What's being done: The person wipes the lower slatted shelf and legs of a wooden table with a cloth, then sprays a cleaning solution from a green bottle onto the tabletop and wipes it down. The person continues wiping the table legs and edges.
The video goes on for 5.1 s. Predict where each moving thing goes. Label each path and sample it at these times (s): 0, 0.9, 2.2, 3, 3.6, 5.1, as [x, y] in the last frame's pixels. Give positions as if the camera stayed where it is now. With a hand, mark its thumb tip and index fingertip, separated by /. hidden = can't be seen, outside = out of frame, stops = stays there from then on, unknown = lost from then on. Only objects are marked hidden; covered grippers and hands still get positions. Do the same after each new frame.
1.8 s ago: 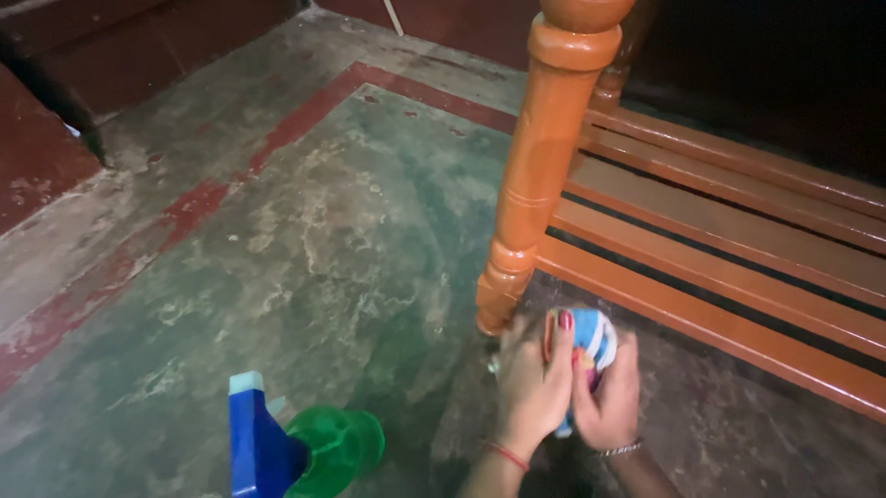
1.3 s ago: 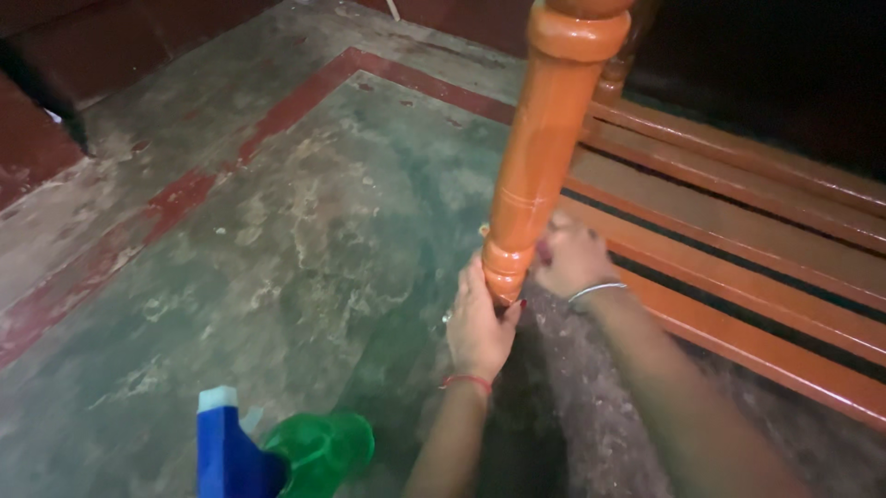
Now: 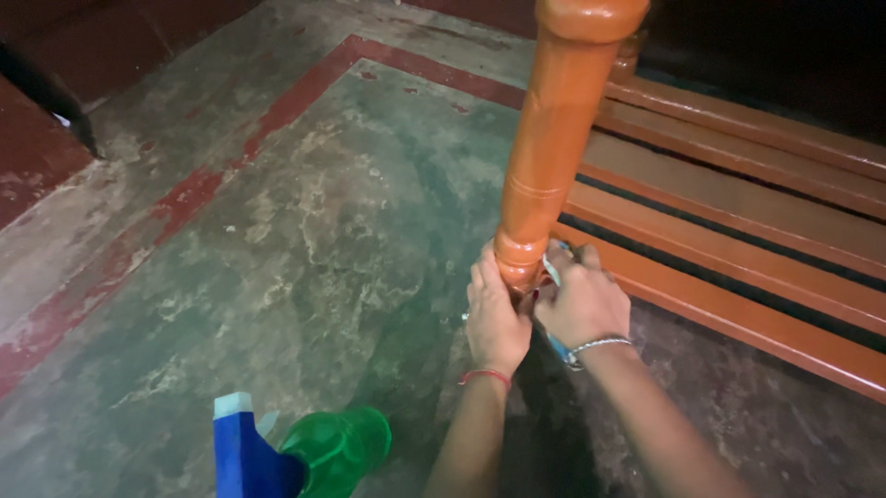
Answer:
multicolored striped cloth: [554, 284] [553, 271] [566, 265] [706, 287] [540, 309] [293, 328]
green spray bottle with blue nozzle: [312, 454] [312, 454] [312, 454] [312, 454] [312, 454] [269, 409]
left hand: [533, 298]/[493, 238] [533, 294]/[491, 238] [540, 300]/[499, 242] [530, 294]/[487, 242] [506, 294]/[458, 246] [276, 415]/[267, 322]
right hand: [549, 294]/[549, 243] [551, 303]/[550, 249] [552, 256]/[549, 221] [702, 300]/[726, 281] [556, 330]/[569, 292] [290, 329]/[303, 279]

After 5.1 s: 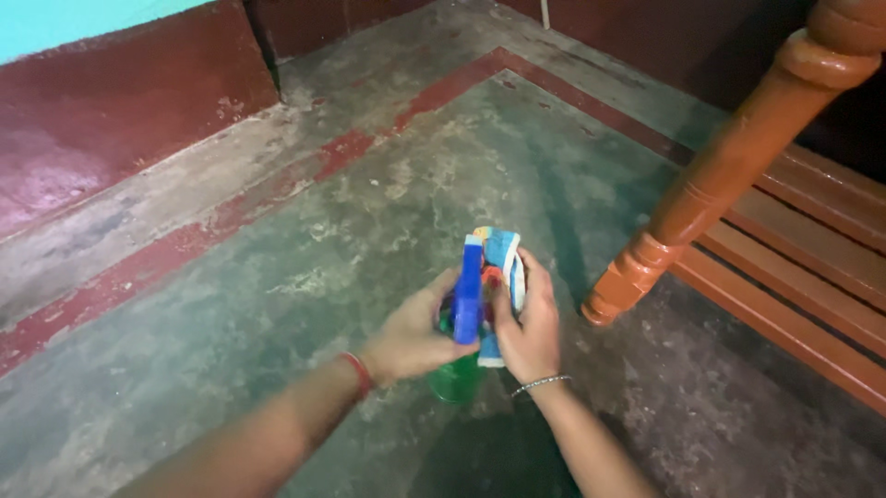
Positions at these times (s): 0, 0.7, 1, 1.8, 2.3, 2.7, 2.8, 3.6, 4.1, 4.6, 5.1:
multicolored striped cloth: [498, 284] [563, 176] outside outside outside outside outside outside outside outside hidden
green spray bottle with blue nozzle: [458, 339] [489, 224] [552, 45] outside outside outside outside outside outside outside outside
left hand: [482, 344]/[484, 270] [542, 127]/[527, 98] outside outside outside outside outside outside outside outside unknown
right hand: [498, 283]/[519, 247] [568, 171]/[602, 121] outside outside outside outside outside outside outside unknown

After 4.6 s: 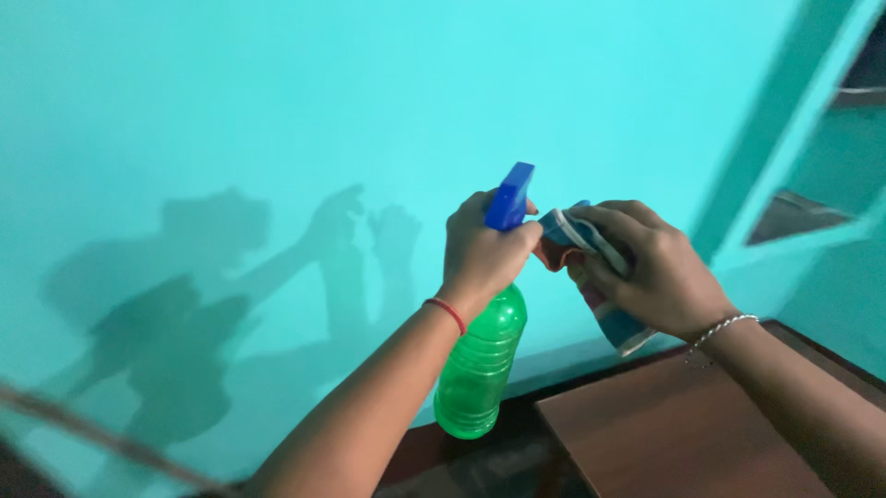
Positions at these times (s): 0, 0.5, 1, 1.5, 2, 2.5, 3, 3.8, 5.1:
multicolored striped cloth: [584, 256] [732, 291] outside outside outside outside outside outside outside
green spray bottle with blue nozzle: [487, 325] [577, 333] [640, 444] outside outside outside outside outside outside
left hand: [532, 224]/[527, 214] [660, 256]/[662, 249] [728, 382]/[733, 377] [738, 488]/[739, 485] outside [622, 485]/[627, 484] [591, 473]/[594, 469] outside outside
right hand: [578, 268]/[577, 211] [720, 306]/[735, 246] outside outside outside outside outside outside outside

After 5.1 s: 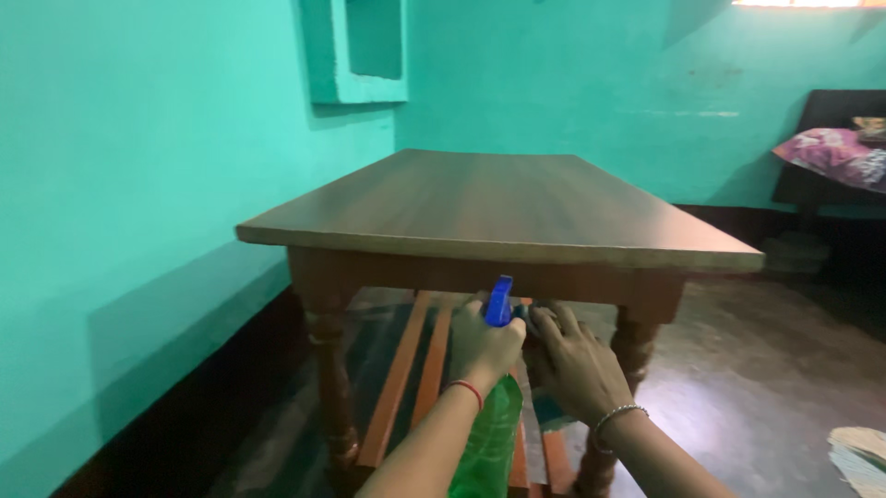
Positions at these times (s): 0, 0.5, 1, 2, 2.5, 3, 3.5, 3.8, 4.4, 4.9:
multicolored striped cloth: [532, 346] [425, 345] [362, 396] outside outside outside outside outside outside outside
green spray bottle with blue nozzle: [494, 412] [332, 414] [280, 462] outside outside outside outside outside outside outside
left hand: [511, 320]/[507, 320] [376, 311]/[377, 309] [323, 367]/[322, 363] [396, 490]/[393, 486] outside outside outside outside outside outside/[680, 454]
right hand: [535, 353]/[537, 309] [437, 363]/[431, 314] [376, 418]/[362, 356] outside/[433, 489] outside outside outside outside outside outside/[761, 484]

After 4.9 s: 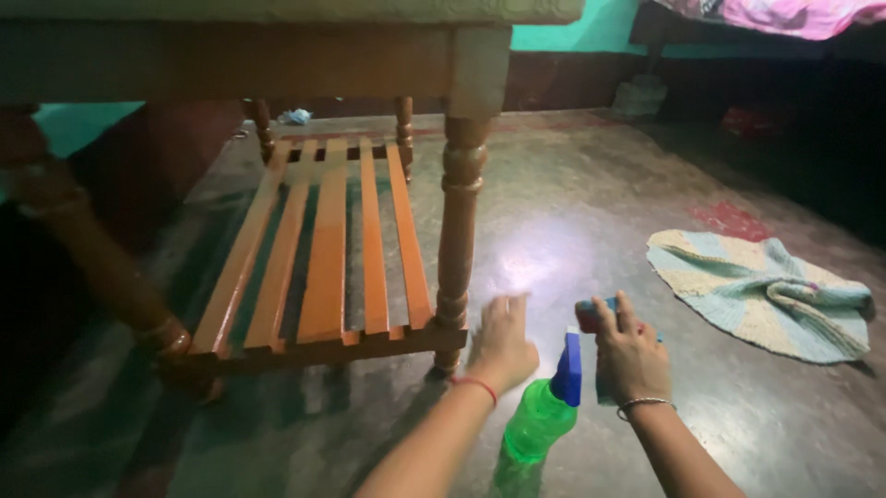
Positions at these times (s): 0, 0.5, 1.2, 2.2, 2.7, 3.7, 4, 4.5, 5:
multicolored striped cloth: [599, 325] [520, 156] [139, 30] [269, 47] [188, 61] [415, 44] [328, 28] [447, 51] [519, 69]
left hand: [520, 338]/[528, 292] [271, 105]/[242, 1] [130, 88]/[94, 28] [103, 85]/[98, 30] [103, 93]/[97, 37] [157, 57]/[131, 42] [266, 24]/[267, 4] [288, 22]/[289, 36] [300, 42]/[281, 25]
right hand: [601, 341]/[598, 299] [526, 191]/[518, 132] [179, 97]/[102, 59] [275, 56]/[259, 47] [216, 63]/[190, 49] [424, 58]/[400, 28] [314, 61]/[283, 33] [457, 63]/[434, 21] [518, 27]/outside

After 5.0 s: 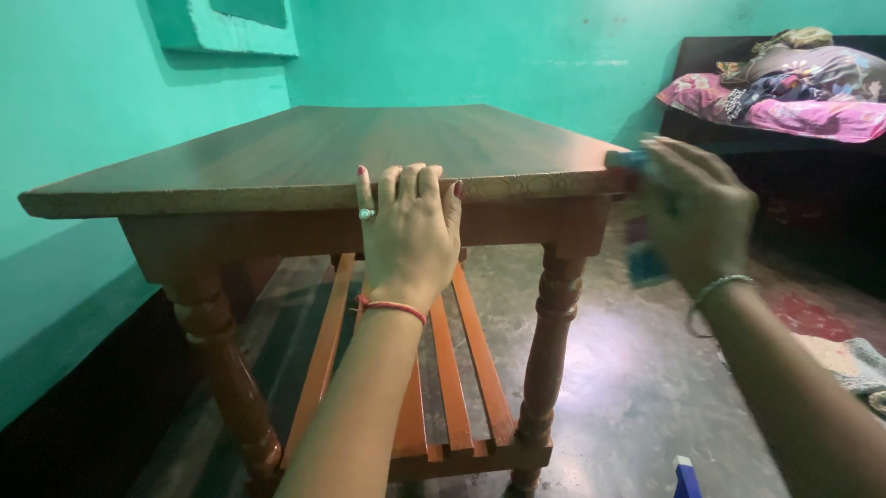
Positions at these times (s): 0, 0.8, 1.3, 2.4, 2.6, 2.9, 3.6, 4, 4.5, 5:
multicolored striped cloth: [640, 214] [646, 209] [549, 240] [434, 151] [411, 154] [350, 157] [266, 154] [237, 164] [271, 223] [211, 194]
left hand: [455, 189]/[437, 173] [470, 186]/[439, 170] [482, 196]/[437, 176] [439, 208]/[453, 158] [416, 210]/[425, 163] [353, 215]/[361, 166] [278, 228]/[271, 174] [245, 225]/[251, 191] [274, 277]/[280, 247] [229, 256]/[240, 215]
right hand: [639, 181]/[636, 148] [670, 184]/[673, 173] [567, 212]/[578, 193] [469, 207]/[476, 145] [445, 209]/[450, 151] [393, 214]/[386, 157] [310, 201]/[289, 159] [281, 205]/[260, 172] [307, 251]/[289, 234] [285, 239]/[266, 221]

